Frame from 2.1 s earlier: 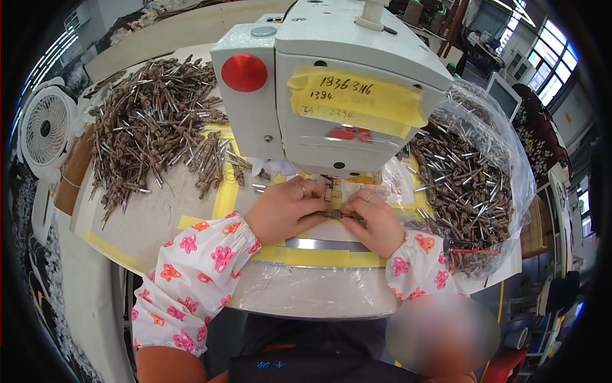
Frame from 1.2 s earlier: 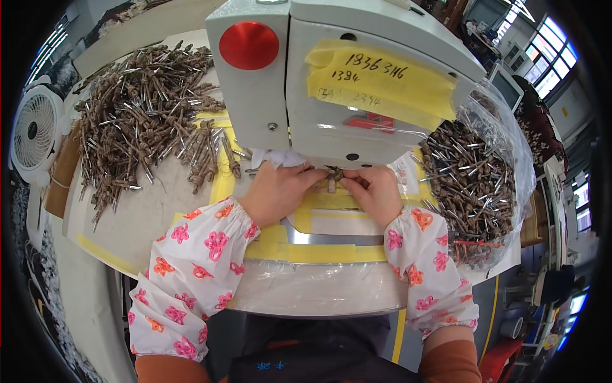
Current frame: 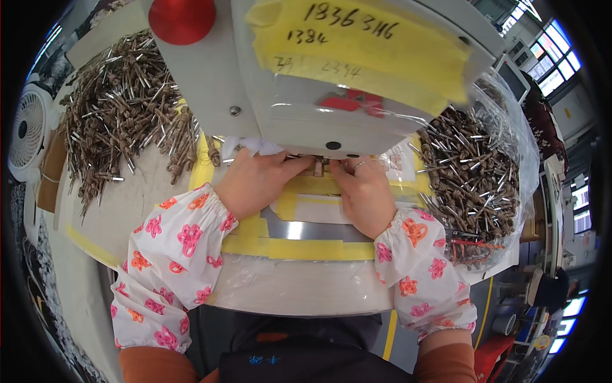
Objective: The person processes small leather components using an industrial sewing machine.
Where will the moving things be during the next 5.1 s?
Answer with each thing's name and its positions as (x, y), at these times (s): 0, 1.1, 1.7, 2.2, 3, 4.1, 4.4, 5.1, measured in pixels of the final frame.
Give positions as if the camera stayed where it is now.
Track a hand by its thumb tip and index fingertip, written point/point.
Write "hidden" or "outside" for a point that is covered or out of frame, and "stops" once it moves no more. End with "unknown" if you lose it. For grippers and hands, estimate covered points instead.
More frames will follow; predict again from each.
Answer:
brown knotted cord with metal tips: (323, 162) (294, 142) (271, 159) (320, 154) hidden hidden hidden hidden
brown knotted cord with metal tips: hidden hidden hidden hidden hidden (333, 188) (323, 194) (296, 172)
left hand: (282, 173)/(306, 162) (265, 165)/(287, 155) (235, 160)/(241, 152) (279, 163)/(291, 151) (269, 161)/(284, 151) (288, 174)/(299, 162) (300, 198)/(308, 179) (276, 183)/(290, 170)
right hand: (345, 183)/(335, 165) (304, 169)/(307, 162) (297, 171)/(300, 165) (336, 164)/(340, 162) (480, 141)/(480, 139) (342, 204)/(345, 186) (323, 210)/(326, 193) (299, 188)/(302, 174)

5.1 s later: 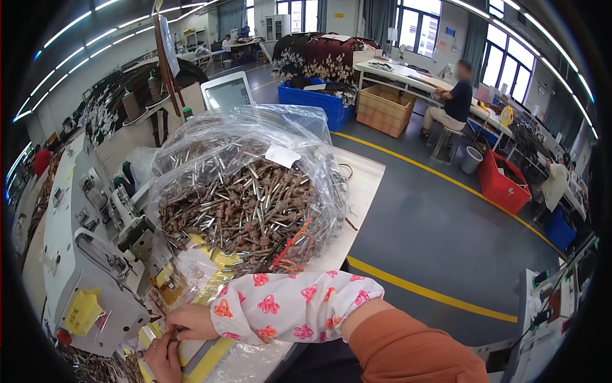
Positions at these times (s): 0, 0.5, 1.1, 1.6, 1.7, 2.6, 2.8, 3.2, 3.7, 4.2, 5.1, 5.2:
brown knotted cord with metal tips: (172, 332) (178, 329) (181, 314) (175, 314) (175, 313) (178, 312) (177, 318) (176, 317) (168, 328) (154, 337) stops
left hand: (172, 347)/(168, 335) (175, 342)/(173, 335) (173, 336)/(172, 323) (166, 335)/(166, 322) (167, 335)/(168, 323) (171, 338)/(171, 325) (168, 339)/(167, 325) (166, 339)/(167, 325) (166, 343)/(167, 330) (130, 352)/(132, 346) (133, 353)/(125, 348) (133, 355)/(126, 350)
right hand: (183, 338)/(176, 330) (185, 330)/(179, 325) (185, 315)/(181, 310) (184, 316)/(178, 312) (189, 313)/(176, 310) (193, 312)/(176, 310) (191, 314)/(177, 310) (191, 315)/(176, 309) (183, 324)/(176, 318) (179, 352)/(179, 347) unknown

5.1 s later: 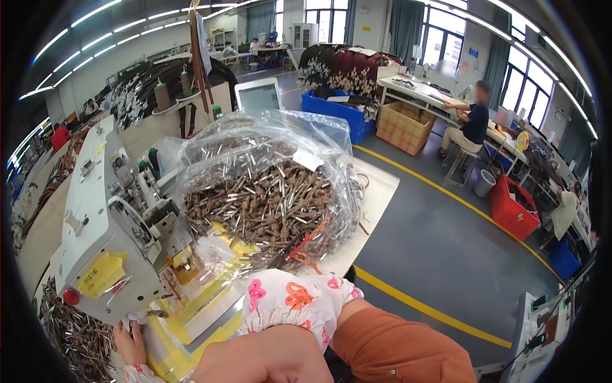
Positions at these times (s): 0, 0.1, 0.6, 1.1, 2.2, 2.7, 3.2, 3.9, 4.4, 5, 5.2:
brown knotted cord with metal tips: hidden hidden hidden hidden (190, 301) (187, 293) (185, 293) (183, 294) (185, 292) (181, 295) (180, 295)
small bunch of brown knotted cords: hidden hidden (119, 331) (110, 337) (116, 354) stops
left hand: (132, 326)/(125, 320) (131, 328)/(125, 322) (127, 334)/(113, 323) (103, 338)/(96, 326) (177, 312)/(176, 297) (181, 307)/(179, 298) (179, 313)/(183, 301) (179, 316)/(182, 303) (177, 314)/(179, 300) (174, 315)/(176, 304) (172, 317)/(174, 301)
right hand: outside outside outside (214, 335)/(198, 326) (198, 299)/(189, 292) (197, 295)/(193, 288) (195, 293)/(191, 286) (193, 291)/(187, 289) (204, 290)/(190, 289) (197, 297)/(187, 292) (196, 296)/(183, 290)

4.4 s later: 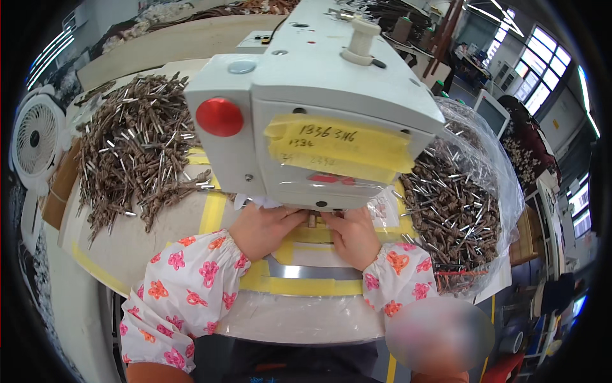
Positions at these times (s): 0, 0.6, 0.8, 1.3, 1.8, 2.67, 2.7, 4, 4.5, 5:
brown knotted cord with metal tips: (315, 214) (306, 212) (304, 211) (305, 209) (295, 210) hidden hidden hidden hidden hidden
left hand: (282, 225)/(301, 215) (279, 223)/(294, 216) (274, 223)/(294, 212) (276, 225)/(295, 213) (266, 223)/(283, 209) (246, 213)/(252, 192) (244, 213)/(250, 192) (251, 221)/(259, 202) (250, 220)/(256, 200) (247, 214)/(256, 195)
right hand: (333, 228)/(321, 215) (317, 227)/(311, 213) (318, 225)/(311, 208) (324, 226)/(313, 207) (307, 219)/(305, 210) unknown

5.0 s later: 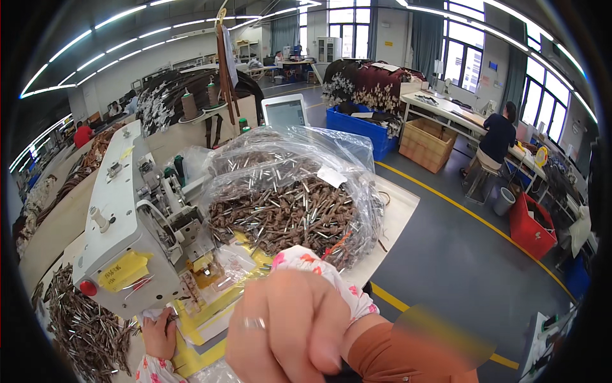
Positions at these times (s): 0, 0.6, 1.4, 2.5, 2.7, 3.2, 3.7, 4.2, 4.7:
brown knotted cord with metal tips: hidden hidden hidden hidden hidden (219, 309) (205, 304) (205, 298) (204, 298)
left hand: (175, 325)/(170, 309) (178, 326)/(174, 313) (171, 326)/(164, 311) (187, 310)/(185, 301) (185, 309)/(187, 303) (205, 319)/(202, 310) (196, 313)/(196, 304) (199, 312)/(198, 302) (193, 314)/(197, 302)
right hand: (331, 344)/(287, 376) (236, 180)/(207, 187) (249, 323)/(199, 368) (297, 244)/(299, 234) (291, 245)/(293, 235) (222, 311)/(221, 303) (216, 301)/(211, 298) stops

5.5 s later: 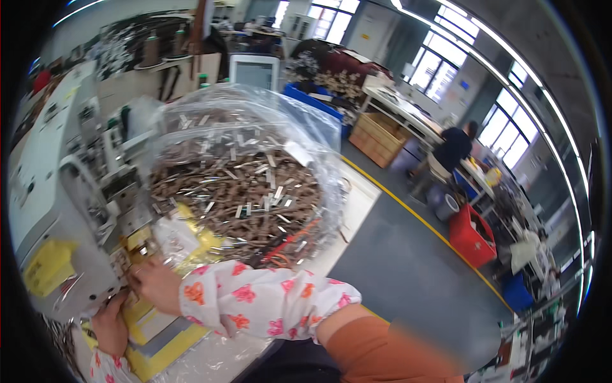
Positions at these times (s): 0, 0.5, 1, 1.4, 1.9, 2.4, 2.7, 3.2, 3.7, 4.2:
brown knotted cord with metal tips: hidden hidden hidden hidden hidden (155, 292) (151, 284) (147, 280) stops
left hand: (120, 306)/(127, 291) (115, 299)/(122, 287) (116, 301)/(123, 288) (114, 300)/(112, 293) (130, 297)/(128, 283) (132, 300)/(132, 283) (143, 300)/(140, 289) (138, 299)/(141, 285) stops
right hand: (147, 287)/(138, 276) (142, 285)/(141, 277) (140, 288)/(140, 281) (146, 285)/(144, 281) (236, 201)/(237, 200) (161, 286)/(152, 274) (162, 284)/(156, 274) (156, 280)/(151, 274) (162, 281)/(151, 275) (166, 282)/(152, 276)

